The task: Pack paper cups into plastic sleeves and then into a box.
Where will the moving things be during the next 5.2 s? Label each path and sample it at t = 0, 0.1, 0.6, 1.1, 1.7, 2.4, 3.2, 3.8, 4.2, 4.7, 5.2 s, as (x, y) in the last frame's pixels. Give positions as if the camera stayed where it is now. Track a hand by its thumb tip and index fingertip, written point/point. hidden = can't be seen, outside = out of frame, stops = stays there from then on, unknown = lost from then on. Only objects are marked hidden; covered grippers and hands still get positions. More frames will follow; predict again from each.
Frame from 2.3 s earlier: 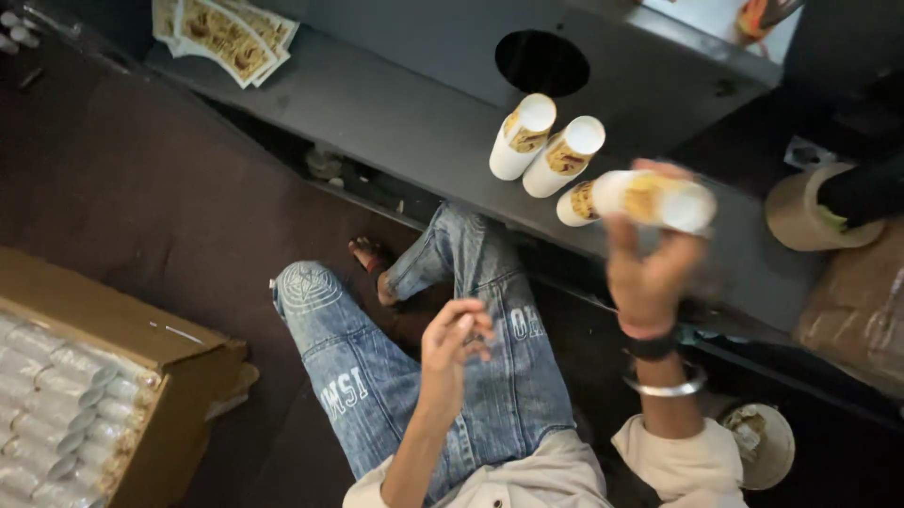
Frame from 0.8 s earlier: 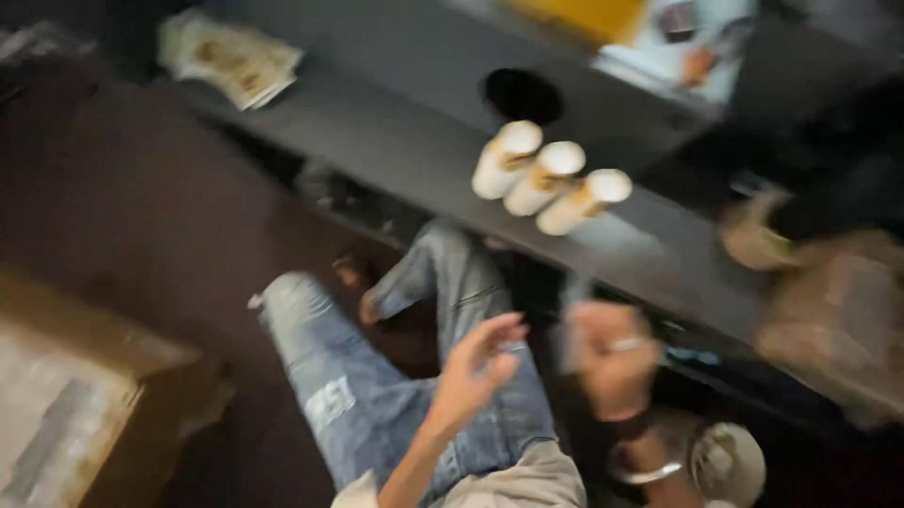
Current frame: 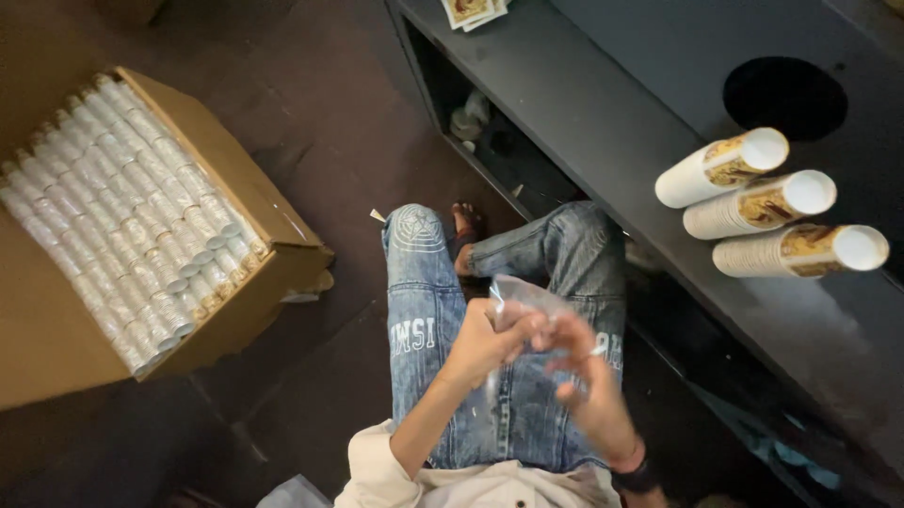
stack of printed paper cups: (798, 251) (798, 251) (798, 251) (798, 251) (798, 251) (798, 251) (798, 251) (799, 252) (537, 410) (496, 397) (240, 303)
bunch of clear plastic sleeves: (517, 310) (535, 330) (549, 350) (573, 284) (497, 287) (514, 324) (527, 361) (690, 299) (619, 307) (483, 317) (285, 324)
clear plastic sleeve: hidden hidden hidden hidden hidden (631, 374) (633, 372) (884, 221) (539, 410) (473, 401) (240, 303)
left hand: (533, 313)/(541, 321) (552, 340)/(553, 345) (551, 362)/(547, 373) (513, 335)/(488, 285) (519, 286)/(509, 306) (533, 319)/(547, 319) (605, 377)/(617, 372) (742, 256)/(745, 263) (623, 354)/(627, 354) (507, 345)/(508, 315) (239, 319)/(251, 316)
right hand: (550, 380)/(549, 320) (549, 342)/(567, 296) (585, 326)/(583, 312) (634, 313)/(639, 310) (554, 372)/(582, 318) (742, 367)/(735, 373) (605, 384)/(591, 377) (816, 246)/(819, 225) (621, 398)/(608, 403) (533, 323)/(529, 309) (465, 360)/(460, 342)

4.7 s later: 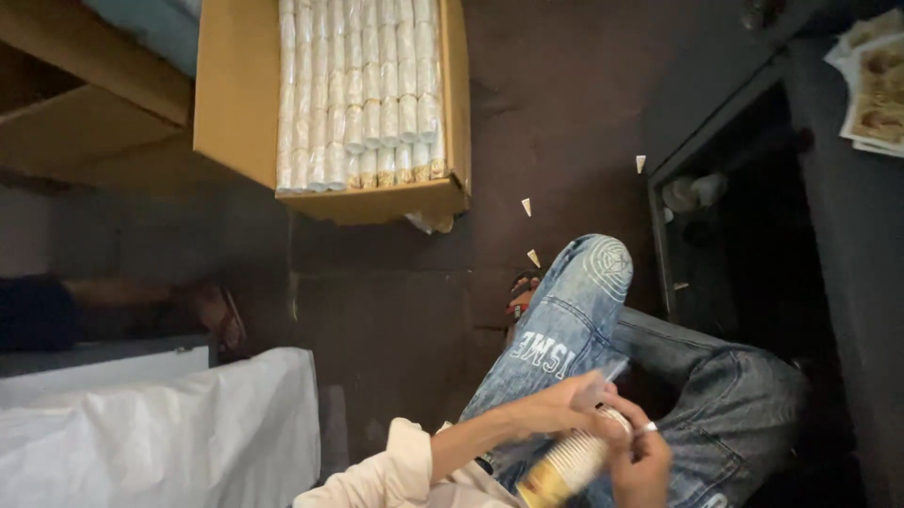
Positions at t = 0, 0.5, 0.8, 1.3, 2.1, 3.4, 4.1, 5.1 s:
stack of printed paper cups: (568, 463) (366, 184) (350, 167) (345, 173) stops
bunch of clear plastic sleeves: (599, 384) (382, 227) (379, 203) (474, 271) (642, 433) (638, 438) outside (633, 459)
clear plastic sleeve: (571, 460) (366, 184) (350, 167) (345, 173) stops
left hand: (611, 429)/(618, 399) (356, 195)/(363, 200) (338, 174)/(354, 174) (485, 263)/(473, 238) (649, 426)/(639, 441) (677, 486)/(672, 488) outside (635, 489)/(628, 481)
right hand: (624, 420)/(624, 403) (541, 398)/(546, 379) (551, 396)/(552, 382) (556, 396)/(568, 376) (660, 449)/(661, 446) outside/(720, 504) outside outside

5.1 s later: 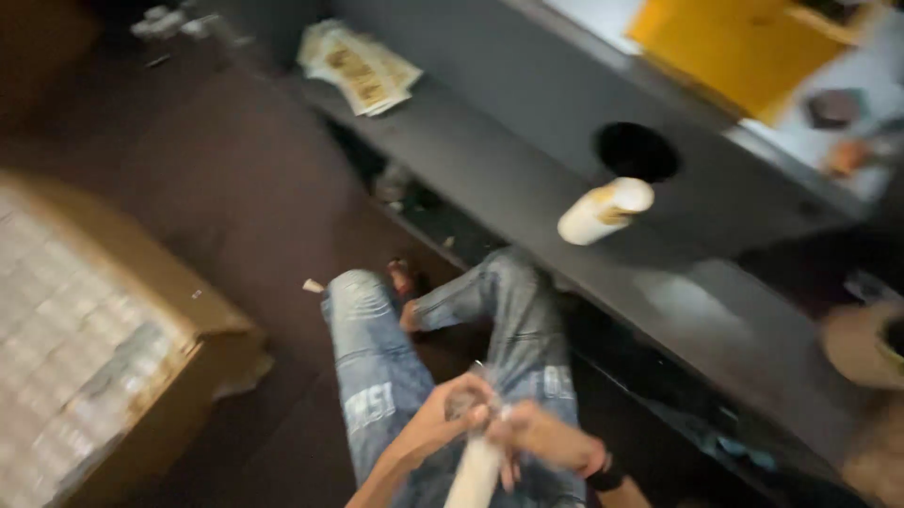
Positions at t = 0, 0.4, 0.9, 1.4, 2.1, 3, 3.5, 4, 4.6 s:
stack of printed paper cups: (476, 473) (452, 482) (159, 413) (134, 419) hidden hidden hidden hidden hidden
stack of printed paper cups: hidden hidden hidden hidden hidden outside outside outside (704, 297)
bunch of clear plastic sleeves: (473, 388) (432, 409) (180, 440) (168, 427) hidden (492, 367) (498, 358) (480, 357) (474, 365)
clear plastic sleeve: (479, 466) (453, 478) (158, 413) (133, 420) hidden hidden hidden hidden hidden
left hand: (487, 407)/(489, 403) (448, 424)/(448, 402) (157, 436)/(170, 418) (131, 447)/(140, 417) unknown
right hand: (500, 422)/(490, 444) (449, 422)/(441, 395) (479, 372)/(472, 358) (460, 399)/(456, 380) (531, 429)/(533, 404) outside outside outside (700, 309)/(811, 263)

